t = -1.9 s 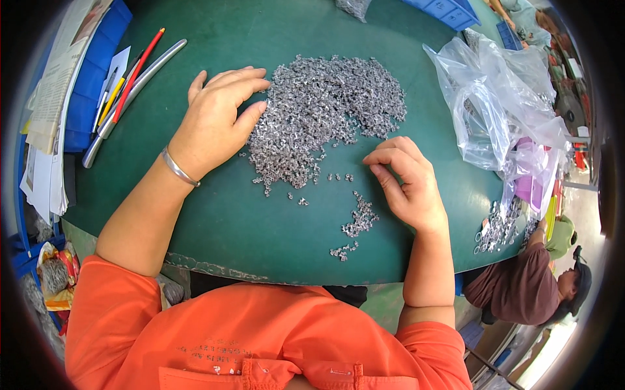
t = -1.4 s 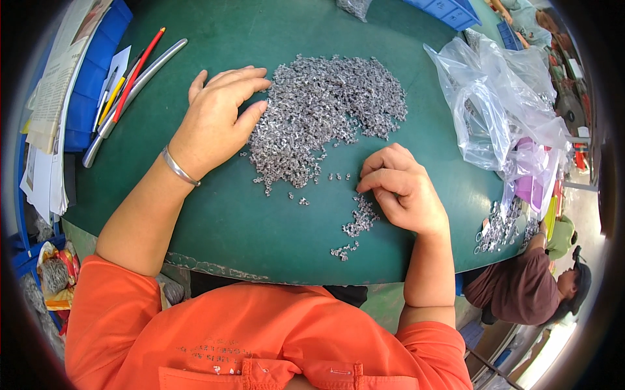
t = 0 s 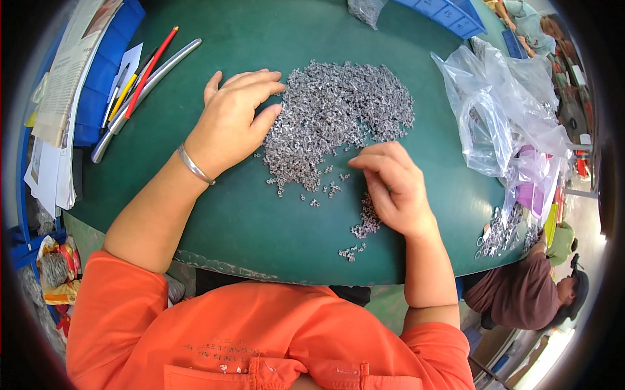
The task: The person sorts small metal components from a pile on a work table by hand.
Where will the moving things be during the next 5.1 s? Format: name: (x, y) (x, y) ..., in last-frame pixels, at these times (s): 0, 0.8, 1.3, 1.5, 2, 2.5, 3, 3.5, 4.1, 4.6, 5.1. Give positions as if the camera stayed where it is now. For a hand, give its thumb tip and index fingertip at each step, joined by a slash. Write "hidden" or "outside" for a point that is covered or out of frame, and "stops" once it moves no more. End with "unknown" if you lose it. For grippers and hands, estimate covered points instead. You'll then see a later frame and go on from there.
right hand: (367, 178)/(353, 163) (360, 181)/(370, 175) (349, 174)/(349, 166) (349, 178)/(351, 175) (358, 171)/(358, 167) (366, 171)/(364, 165) (360, 162)/(363, 156) (351, 172)/(351, 163) (391, 156)/(391, 149) (374, 176)/(375, 167) (358, 172)/(356, 165)

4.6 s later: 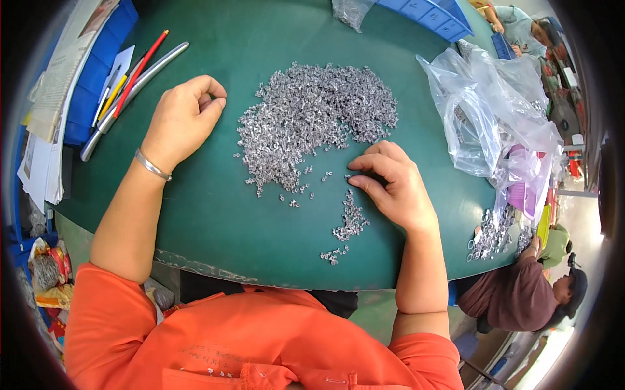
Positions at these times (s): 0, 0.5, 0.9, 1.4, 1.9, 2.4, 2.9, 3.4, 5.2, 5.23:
right hand: (357, 177)/(357, 168) (340, 173)/(337, 165) (357, 179)/(355, 171) (351, 198)/(346, 189) (335, 197)/(330, 189) (355, 170)/(352, 163) (345, 196)/(344, 187) (320, 189)/(309, 182) (340, 187)/(337, 180) (340, 186)/(336, 178)

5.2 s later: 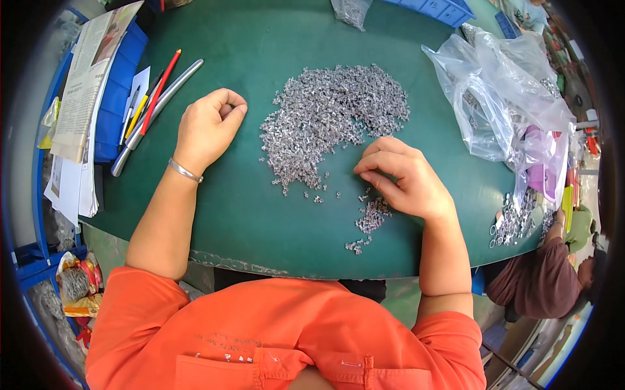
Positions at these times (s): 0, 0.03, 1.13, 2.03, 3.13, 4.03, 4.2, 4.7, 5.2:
right hand: (360, 183)/(357, 176) (360, 182)/(356, 174) (380, 166)/(374, 157) (375, 182)/(373, 176) (363, 185)/(359, 179) (326, 201)/(324, 192) (333, 197)/(330, 186) (373, 165)/(366, 159) (372, 183)/(371, 178)

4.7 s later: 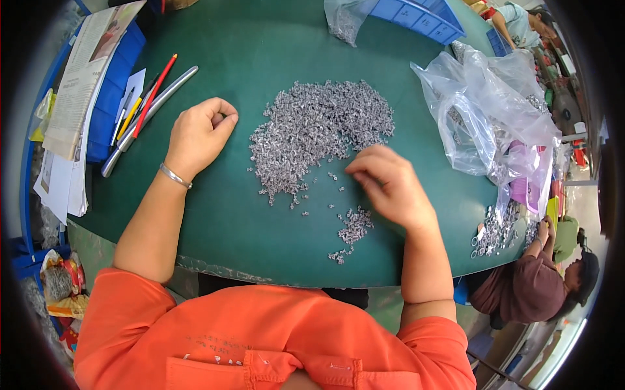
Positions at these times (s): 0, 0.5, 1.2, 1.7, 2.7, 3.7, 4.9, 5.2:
small metal component: (333, 176) (333, 176) (333, 176) (333, 176) (333, 176) (333, 176) (347, 182) hidden
right hand: (357, 177)/(351, 172) (356, 195)/(355, 190) (352, 196)/(351, 189) (352, 193)/(351, 187) (361, 186)/(361, 182) (353, 197)/(350, 190) (356, 188)/(351, 183) (377, 175)/(373, 168)

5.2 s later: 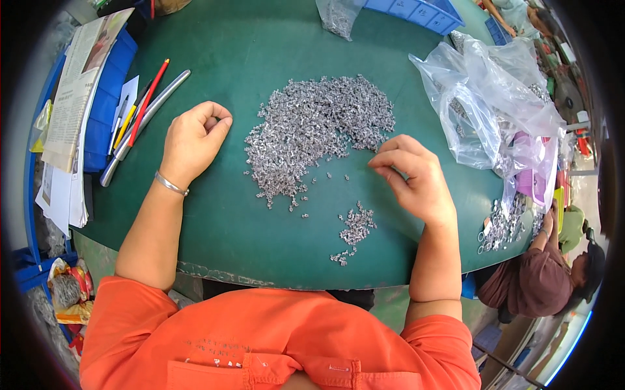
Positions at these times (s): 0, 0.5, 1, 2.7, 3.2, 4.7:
right hand: (378, 172)/(373, 165) (356, 188)/(355, 180) (350, 202)/(346, 200) (360, 189)/(353, 184) (346, 197)/(339, 192) (334, 198)/(330, 194)

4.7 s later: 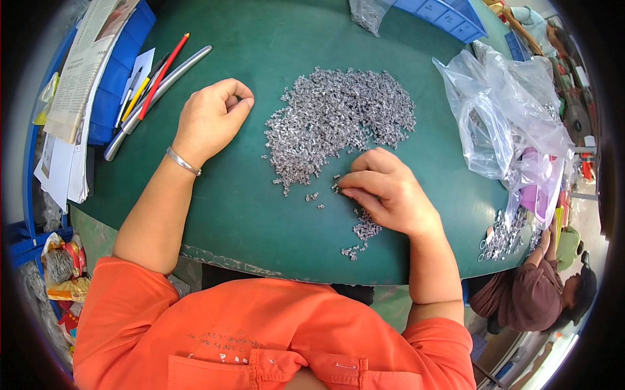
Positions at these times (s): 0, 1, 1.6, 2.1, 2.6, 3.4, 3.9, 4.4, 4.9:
small metal component: (311, 197) (311, 197) (311, 197) (311, 197) (311, 197) (311, 197) (359, 188) hidden hidden
right hand: (350, 192)/(347, 187) (362, 204)/(356, 197) (368, 182)/(366, 175) (351, 194)/(347, 186) (353, 177)/(351, 171) (373, 172)/(374, 166) (365, 193)/(363, 186) (348, 192)/(347, 185) (349, 197)/(342, 191)

